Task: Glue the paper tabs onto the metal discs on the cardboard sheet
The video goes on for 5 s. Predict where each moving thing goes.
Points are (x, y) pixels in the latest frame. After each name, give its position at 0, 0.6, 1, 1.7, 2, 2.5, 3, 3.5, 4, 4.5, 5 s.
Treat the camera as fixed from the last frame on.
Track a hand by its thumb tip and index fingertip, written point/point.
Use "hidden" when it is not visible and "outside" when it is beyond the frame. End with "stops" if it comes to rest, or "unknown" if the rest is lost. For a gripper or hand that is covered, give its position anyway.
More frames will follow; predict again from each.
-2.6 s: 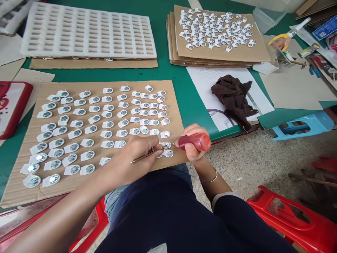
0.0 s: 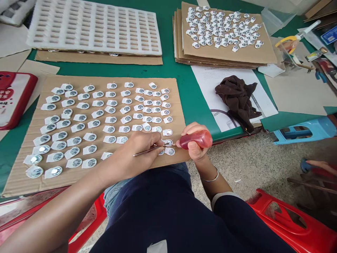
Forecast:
red glue squeeze bottle: (196, 140) (194, 141) (193, 141) (201, 113) (194, 103) (196, 109) (195, 111) (194, 112) (179, 119) (174, 121) (175, 121)
metal tweezers: (149, 150) hidden hidden (129, 150) (127, 138) (151, 163) (153, 163) (156, 168) (169, 170) stops
cardboard sheet with rows of tabbed metal discs: (105, 129) (105, 129) (105, 129) (98, 128) (96, 122) (100, 122) stops
right hand: (186, 144)/(188, 135) (184, 147)/(186, 136) (184, 148)/(185, 136) (211, 100)/(198, 110) (202, 90)/(194, 98) (204, 100)/(195, 99) (200, 105)/(193, 100) (198, 105)/(191, 101) (169, 121)/(170, 118) (162, 127)/(165, 122) (163, 126)/(166, 121)

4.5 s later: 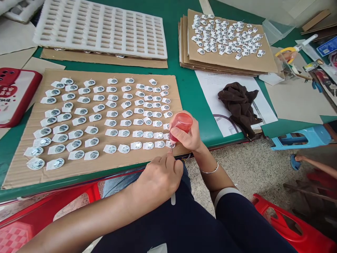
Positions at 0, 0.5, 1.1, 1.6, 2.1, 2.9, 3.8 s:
red glue squeeze bottle: (181, 125) (182, 125) (184, 124) (188, 123) (190, 124) (203, 141) (200, 141)
metal tweezers: (173, 174) (172, 174) (172, 174) (170, 174) (168, 173) (156, 154) (156, 155)
left hand: (169, 166)/(172, 172) (168, 165)/(172, 172) (169, 165)/(172, 172) (169, 164)/(171, 174) (166, 165)/(169, 172) (166, 151)/(163, 158) (166, 152)/(165, 158)
right hand: (169, 131)/(171, 125) (170, 130)/(172, 124) (173, 127)/(175, 123) (176, 126)/(179, 121) (178, 128)/(181, 122) (196, 146)/(198, 134) (191, 144)/(194, 133)

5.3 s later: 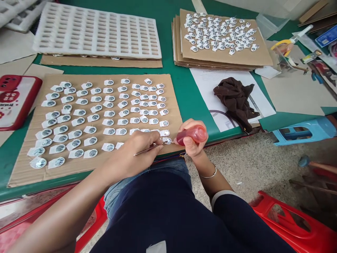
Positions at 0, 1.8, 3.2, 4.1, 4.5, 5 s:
red glue squeeze bottle: (191, 135) (187, 136) (180, 126) (174, 110) (172, 112) (168, 114)
metal tweezers: (148, 149) hidden (167, 171) (143, 167) (145, 167) (154, 168)
right hand: (182, 140)/(186, 129) (181, 144)/(183, 130) (172, 128)/(175, 121) (171, 103)/(171, 101) (169, 107)/(169, 104) (161, 112)/(163, 108)

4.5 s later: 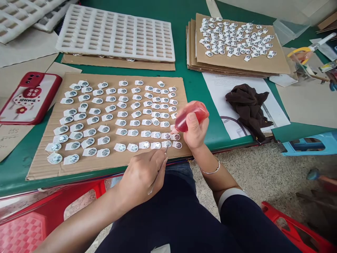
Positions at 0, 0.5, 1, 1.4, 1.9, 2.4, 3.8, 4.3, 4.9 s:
red glue squeeze bottle: (190, 117) (185, 119) (176, 123) (173, 124) (173, 124) (174, 123) (179, 121) (193, 126) (197, 142)
metal tweezers: (158, 171) (166, 173) (171, 175) (170, 175) (170, 174) (169, 175) (167, 174) (161, 172) (157, 169)
left hand: (164, 162)/(166, 162) (166, 164)/(167, 169) (170, 165)/(171, 165) (170, 165)/(171, 167) (169, 164)/(171, 165) (168, 165)/(171, 165) (165, 163)/(169, 168) (162, 164)/(165, 169) (162, 160)/(163, 166)
right hand: (188, 113)/(186, 108) (179, 117)/(179, 113) (163, 127)/(168, 120) (161, 130)/(166, 121) (160, 130)/(165, 120) (162, 127)/(166, 119) (166, 126)/(173, 117) (180, 129)/(186, 118) (185, 143)/(191, 135)

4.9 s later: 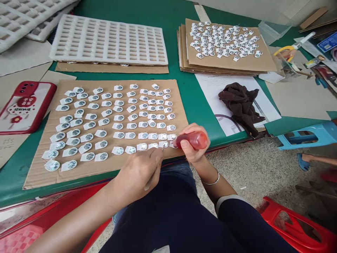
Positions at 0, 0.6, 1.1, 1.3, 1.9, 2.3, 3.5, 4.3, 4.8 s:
metal tweezers: (155, 169) (154, 169) (154, 168) (154, 167) (152, 166) (152, 165) (145, 159) (144, 157) (144, 156)
left hand: (160, 160)/(161, 166) (159, 161)/(160, 166) (157, 161)/(160, 166) (157, 161)/(159, 165) (157, 159)/(157, 165) (157, 159)/(156, 165) (157, 154)/(157, 158) stops
right hand: (180, 141)/(186, 134) (177, 141)/(183, 133) (177, 143)/(184, 135) (178, 143)/(184, 135) (179, 142)/(184, 134) (179, 142)/(183, 134) (179, 138)/(182, 133) (175, 142)/(179, 134) (175, 144)/(178, 135)

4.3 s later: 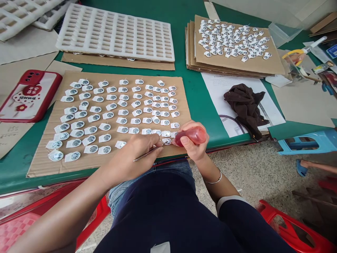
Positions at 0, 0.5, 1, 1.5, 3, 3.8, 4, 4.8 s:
red glue squeeze bottle: (191, 136) (191, 137) (195, 135) (191, 91) (169, 113) (170, 112) (170, 111) (172, 109)
metal tweezers: (148, 153) (148, 151) (146, 150) (149, 151) (168, 163) stops
left hand: (161, 149)/(161, 153) (161, 149)/(161, 152) (160, 147)/(161, 150) (159, 144)/(163, 144) (165, 154)/(169, 158) stops
right hand: (180, 138)/(184, 131) (180, 141)/(184, 132) (190, 136)/(191, 128) (185, 84)/(183, 91) (155, 117)/(163, 113) (156, 115)/(164, 113) (156, 113)/(163, 111) (159, 111)/(165, 109)

